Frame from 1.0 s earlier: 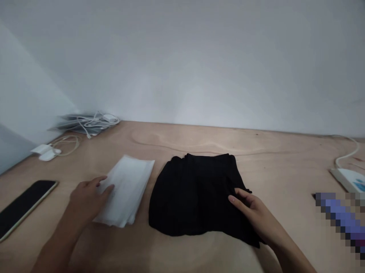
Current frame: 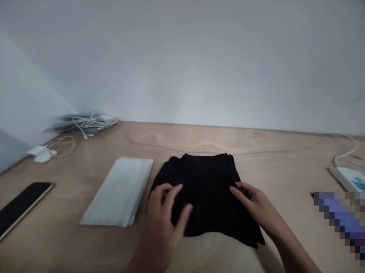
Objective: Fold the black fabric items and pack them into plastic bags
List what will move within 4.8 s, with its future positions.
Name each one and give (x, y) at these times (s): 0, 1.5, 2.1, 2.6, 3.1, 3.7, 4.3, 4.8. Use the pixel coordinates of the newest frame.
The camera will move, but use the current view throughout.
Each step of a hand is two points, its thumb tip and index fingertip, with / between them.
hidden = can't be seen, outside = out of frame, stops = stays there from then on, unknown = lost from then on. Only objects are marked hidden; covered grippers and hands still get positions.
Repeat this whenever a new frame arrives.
pile of black fabric items: (198, 195) (204, 196) (202, 197) (197, 193) (193, 148) (194, 142) stops
left hand: (182, 205)/(182, 187) (182, 215)/(190, 192) (198, 184)/(194, 166) (168, 233)/(196, 210) (175, 168)/(189, 159) (159, 183)/(171, 163) (132, 196)/(144, 175) (168, 155)/(172, 149)
right hand: (227, 187)/(227, 193) (238, 220)/(227, 201) (217, 173)/(215, 160) (233, 231)/(221, 209) (216, 168)/(209, 159) (221, 189)/(213, 173) (227, 212)/(220, 195) (224, 160)/(219, 152)

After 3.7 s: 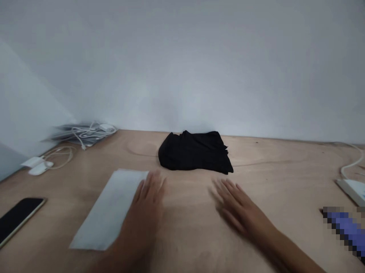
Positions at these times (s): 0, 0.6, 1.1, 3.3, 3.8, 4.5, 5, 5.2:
black fabric balaclava: hidden hidden (196, 154) (204, 238) (205, 223) (195, 221) (195, 223) (201, 223)
left hand: (158, 198)/(171, 177) (130, 214)/(143, 190) (168, 166)/(172, 160) (149, 245)/(160, 235) (170, 208)/(176, 196) (179, 226)/(182, 203) (157, 212)/(156, 196) (159, 216)/(156, 212)
right hand: (224, 204)/(215, 187) (231, 232)/(223, 213) (227, 172)/(222, 164) (269, 247)/(261, 244) (236, 204)/(231, 193) (198, 224)/(194, 202) (218, 220)/(216, 195) (212, 218)/(207, 195)

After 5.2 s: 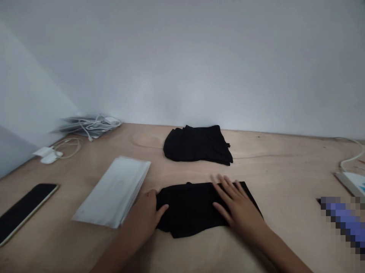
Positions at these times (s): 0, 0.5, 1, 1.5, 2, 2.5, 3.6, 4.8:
frosted ROCKBROS zip bag: (113, 191) (113, 191) (113, 191) (113, 191) (113, 191) (113, 191) (113, 191) (124, 189)
black fabric balaclava: (202, 208) (205, 208) (211, 207) (217, 208) (203, 216) (205, 216) (199, 200) (214, 196)
left hand: (164, 201)/(160, 198) (165, 203)/(164, 194) (186, 197)/(180, 175) (195, 203)/(202, 198) (195, 264)/(200, 240) (186, 233)/(198, 218) (162, 171)/(163, 168) (137, 183)/(135, 187)
right hand: (213, 204)/(209, 184) (190, 211)/(187, 190) (213, 193)/(212, 173) (221, 218)/(208, 209) (222, 259)/(205, 237) (229, 242)/(219, 221) (205, 220)/(199, 200) (216, 215)/(208, 195)

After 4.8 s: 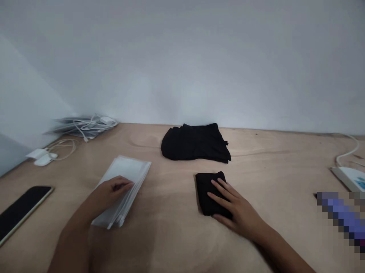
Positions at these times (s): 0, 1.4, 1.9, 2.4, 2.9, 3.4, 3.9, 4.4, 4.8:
frosted ROCKBROS zip bag: (121, 190) (182, 203) (182, 208) (182, 208) (181, 209) (180, 207) (181, 205) (196, 215) (197, 206)
black fabric balaclava: (213, 195) (211, 197) (205, 201) (202, 203) (196, 207) hidden hidden hidden hidden
left hand: (135, 183)/(132, 188) (193, 195)/(197, 194) (201, 205)/(203, 180) (201, 206)/(200, 177) (203, 210)/(203, 182) (201, 254)/(202, 216) (192, 233)/(195, 242) (218, 262)/(222, 250) (213, 215)/(209, 186)
right hand: (215, 213)/(206, 194) (213, 217)/(197, 196) (205, 216)/(192, 194) (206, 226)/(193, 199) (201, 218)/(187, 199) (213, 207)/(204, 198) (206, 237)/(206, 242) (216, 177)/(214, 181) (214, 181)/(210, 179)

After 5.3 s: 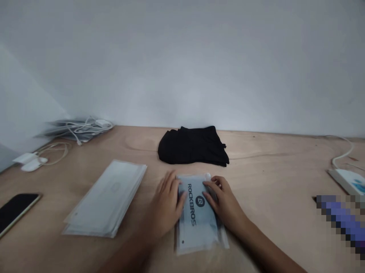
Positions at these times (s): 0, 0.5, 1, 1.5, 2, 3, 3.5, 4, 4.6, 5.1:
frosted ROCKBROS zip bag: (198, 212) (221, 207) (277, 207) (288, 210) stops
black fabric balaclava: (193, 146) (193, 146) (193, 146) (193, 146) (195, 149) (199, 210) (197, 209) (195, 209) (198, 212) (201, 214)
left hand: (185, 194)/(184, 186) (179, 190)/(178, 180) (179, 191)/(178, 181) (174, 169)/(178, 163) (167, 166)/(172, 168) (163, 189)/(165, 191) (181, 219)/(183, 194) (159, 200)/(157, 194) (161, 206)/(161, 190) (177, 206)/(177, 182)
right hand: (209, 191)/(205, 184) (205, 206)/(202, 192) (261, 201)/(257, 189) (235, 171)/(229, 162) (235, 168)/(228, 165) (241, 189)/(239, 189) (219, 208)/(213, 188) (219, 208)/(214, 188) (186, 216)/(184, 194) (203, 197)/(196, 182)

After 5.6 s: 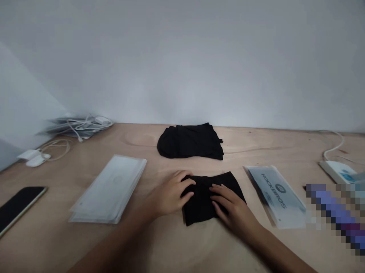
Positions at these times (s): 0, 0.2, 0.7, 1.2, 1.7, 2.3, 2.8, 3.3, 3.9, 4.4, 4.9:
frosted ROCKBROS zip bag: (109, 188) (109, 188) (109, 188) (109, 188) (109, 188) (109, 188) (117, 186) (169, 197) (174, 197) (173, 201) (175, 203)
black fabric balaclava: (209, 198) (204, 202) (197, 204) (198, 202) (195, 197) (195, 194) (207, 193) (209, 193) (204, 194) (199, 194) (195, 197)
left hand: (191, 193)/(197, 188) (185, 206)/(188, 201) (180, 237)/(189, 226) (182, 205)/(187, 196) (189, 198)/(192, 180) (142, 166)/(139, 161) (137, 172)/(135, 171) (182, 195)/(192, 191) (187, 196)/(190, 196) (191, 201)/(200, 192) (195, 208)/(198, 182)
right hand: (215, 203)/(207, 199) (220, 210)/(207, 203) (216, 239)/(202, 223) (219, 211)/(210, 196) (207, 200)/(198, 189) (199, 221)/(197, 199) (210, 213)/(198, 198) (212, 216)/(202, 190) (204, 211)/(192, 188) (195, 210)/(183, 192) (193, 219)/(180, 207)

